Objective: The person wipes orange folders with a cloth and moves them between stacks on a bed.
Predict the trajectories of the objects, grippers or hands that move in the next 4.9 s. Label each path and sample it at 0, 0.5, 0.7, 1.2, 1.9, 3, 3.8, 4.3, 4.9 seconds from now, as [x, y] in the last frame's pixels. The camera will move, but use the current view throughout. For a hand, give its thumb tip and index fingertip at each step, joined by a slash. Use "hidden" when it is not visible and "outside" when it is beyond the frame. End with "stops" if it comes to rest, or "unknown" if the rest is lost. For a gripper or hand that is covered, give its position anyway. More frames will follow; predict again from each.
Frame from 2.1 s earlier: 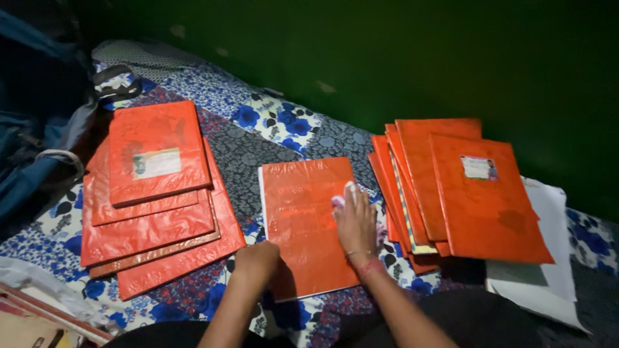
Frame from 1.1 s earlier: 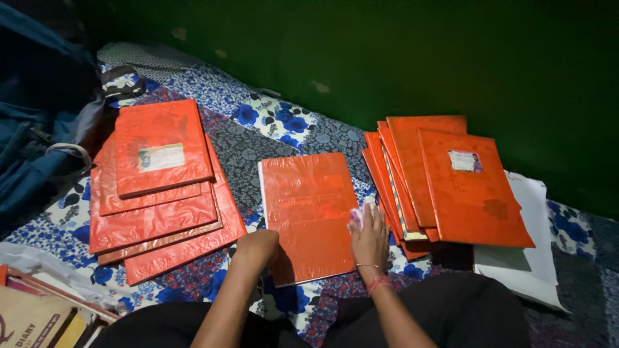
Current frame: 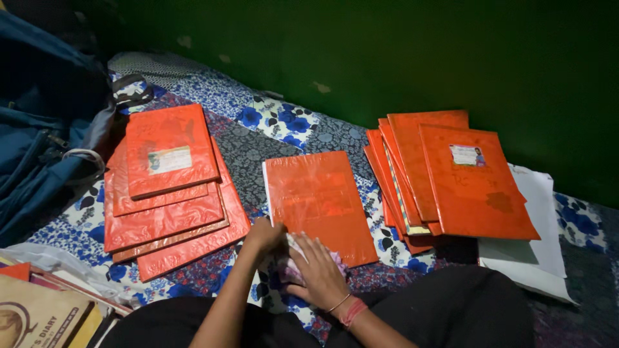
pink and white cloth: [305, 262] [369, 176] [412, 192] [400, 211] [361, 223] [335, 218] [321, 177] [371, 243] [385, 244]
large orange folder with torn label: [318, 212] [334, 159] [356, 162] [333, 194] [326, 185] [321, 191] [323, 194] [320, 169] [379, 145]
left hand: [283, 224]/[270, 229] [287, 174]/[298, 187] [292, 189]/[300, 204] [329, 225]/[331, 211] [305, 211]/[309, 200] [308, 239]/[298, 242] [302, 232]/[294, 233] [294, 193]/[291, 178] [342, 199]/[335, 175]
right hand: [290, 290]/[291, 250] [344, 183]/[349, 180] [404, 173]/[415, 162] [384, 217]/[409, 200] [356, 233]/[363, 211] [325, 227]/[335, 206] [301, 173]/[306, 167] [358, 225]/[354, 219] [390, 207]/[380, 226]

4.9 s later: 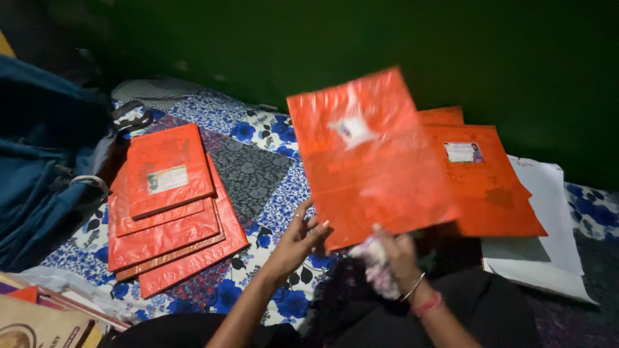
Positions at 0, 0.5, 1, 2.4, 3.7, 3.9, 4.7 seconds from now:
pink and white cloth: [377, 266] [436, 243] [378, 253] [376, 249] [307, 219] [295, 197] [353, 213]
large orange folder with torn label: [369, 159] [467, 169] stops
small orange folder with name label: [168, 170] [168, 170] [168, 170] [168, 170] [327, 243] stops
left hand: [324, 223]/[319, 197] [245, 196]/[248, 188] [200, 215]/[164, 198] [201, 211]/[212, 194] [283, 258]/[282, 229] [283, 259]/[287, 230] [283, 259]/[287, 229]
right hand: [380, 226]/[371, 246] [455, 206]/[435, 206] [380, 218]/[367, 217] [383, 213]/[371, 215] [283, 221]/[276, 199] [285, 202]/[276, 185] [343, 214]/[340, 197]

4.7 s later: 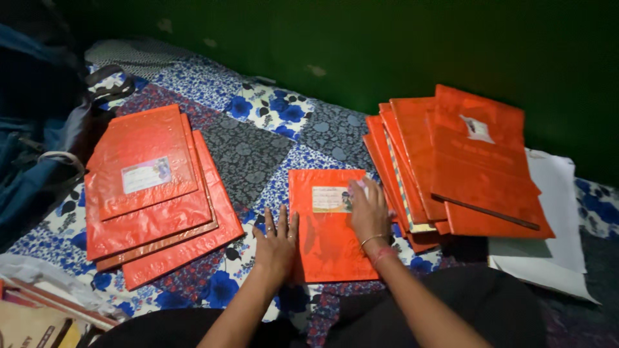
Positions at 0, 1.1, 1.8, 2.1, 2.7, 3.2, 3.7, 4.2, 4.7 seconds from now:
pink and white cloth: [366, 198] [374, 225] [340, 240] [434, 190] [376, 217] [314, 237] [296, 201] [318, 186] [335, 194]
small orange folder with name label: [333, 224] [333, 218] [345, 208] [372, 181] [314, 221] [319, 223] stops
left hand: [289, 244]/[293, 212] [291, 230]/[289, 211] [312, 199]/[315, 213] [319, 213]/[324, 230] [284, 222]/[279, 225] [274, 205]/[287, 228] [278, 210]/[285, 230] [279, 219]/[280, 228] [280, 220]/[282, 228]
right hand: [354, 198]/[352, 180] [370, 232]/[370, 212] [333, 266]/[322, 227] [422, 196]/[433, 176] [364, 225]/[372, 202] [298, 243]/[293, 217] [284, 206]/[276, 183] [305, 187]/[301, 166] [323, 200]/[326, 177]

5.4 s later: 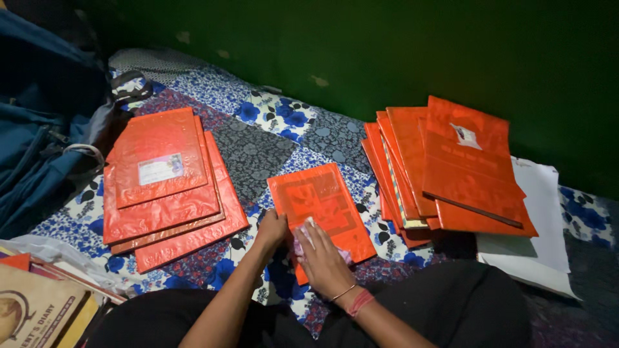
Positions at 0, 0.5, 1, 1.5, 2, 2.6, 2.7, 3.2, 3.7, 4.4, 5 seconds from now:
pink and white cloth: [314, 246] [334, 239] [337, 206] [320, 173] [287, 178] [313, 215] [318, 213] [325, 224] [360, 223] [372, 200] [356, 211]
small orange folder with name label: [320, 221] [319, 214] [319, 211] [314, 215] [320, 213] [322, 210] [321, 210] [314, 214] [325, 221] [331, 227] [290, 179]
left hand: [284, 211]/[279, 215] [315, 212]/[307, 193] [351, 223]/[346, 197] [328, 181]/[319, 160] [296, 186]/[286, 167] [325, 233]/[315, 203] [331, 227]/[319, 204] [269, 200]/[264, 189] [293, 209]/[291, 217] [317, 206]/[319, 190] [258, 178]/[252, 168]
right hand: [301, 260]/[299, 229] [331, 223]/[342, 202] [353, 214]/[359, 197] [343, 221]/[350, 199] [347, 215]/[354, 193] [369, 203]/[368, 193] [362, 204]/[364, 192] [313, 228]/[314, 208] [353, 215]/[366, 190] [368, 189]/[380, 173] [347, 199]/[352, 182]

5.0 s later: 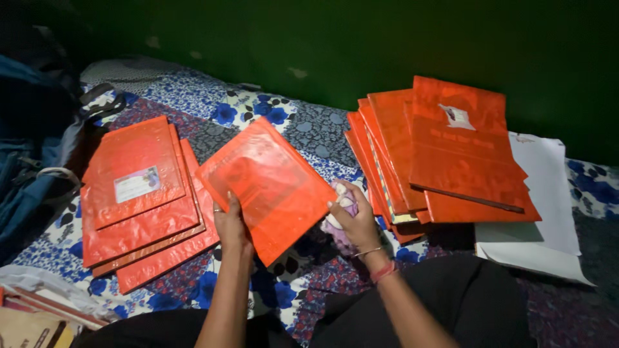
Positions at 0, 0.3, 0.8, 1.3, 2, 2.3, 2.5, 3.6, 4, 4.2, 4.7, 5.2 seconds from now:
pink and white cloth: [340, 217] [348, 214] [309, 235] [299, 237] [259, 192] [281, 187] [312, 178] [284, 245] [323, 222] [343, 209] [308, 234] [270, 200]
small orange folder with name label: [266, 189] [274, 175] [285, 193] [296, 216] [300, 214] [298, 214] [296, 215] [299, 210] [307, 205] [306, 204] [300, 211] [301, 208]
left hand: [232, 191]/[226, 180] [242, 188]/[240, 174] [233, 186]/[273, 180] [252, 204]/[270, 196] [247, 202]/[269, 199] [257, 207]/[269, 202] [254, 207]/[266, 201] [258, 207]/[269, 200] [278, 209]/[276, 204] [274, 228]/[263, 220] [261, 245]/[252, 232] [263, 251]/[251, 243]
right hand: [330, 205]/[334, 184] [339, 199]/[349, 179] [292, 252]/[299, 219] [287, 251]/[291, 218] [247, 198]/[241, 178] [272, 183]/[267, 164] [300, 175]/[298, 155] [272, 259]/[266, 232] [314, 219]/[315, 196] [335, 209]/[337, 187] [289, 250]/[290, 222] [256, 209]/[251, 189]

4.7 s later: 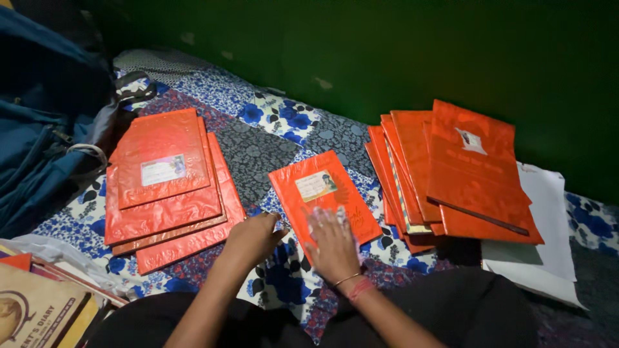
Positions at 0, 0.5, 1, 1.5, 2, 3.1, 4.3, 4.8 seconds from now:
pink and white cloth: [329, 228] [295, 192] [327, 169] [344, 198] [322, 235] [329, 206] [317, 182] [351, 189]
small orange folder with name label: [323, 205] [324, 203] [324, 204] [322, 204] [323, 202] [331, 186] [323, 211] [320, 213]
left hand: [284, 233]/[276, 220] [284, 239]/[272, 231] [284, 238]/[276, 230] [283, 241]/[275, 229] [289, 250]/[287, 240] [287, 243]/[289, 234] [279, 235]/[279, 223] [282, 240]/[288, 216]
right hand: [308, 241]/[312, 214] [281, 199]/[278, 180] [316, 169]/[316, 153] [337, 196]/[338, 177] [303, 246]/[302, 219] [333, 226]/[324, 197] [288, 182]/[286, 161] [327, 187]/[331, 165]

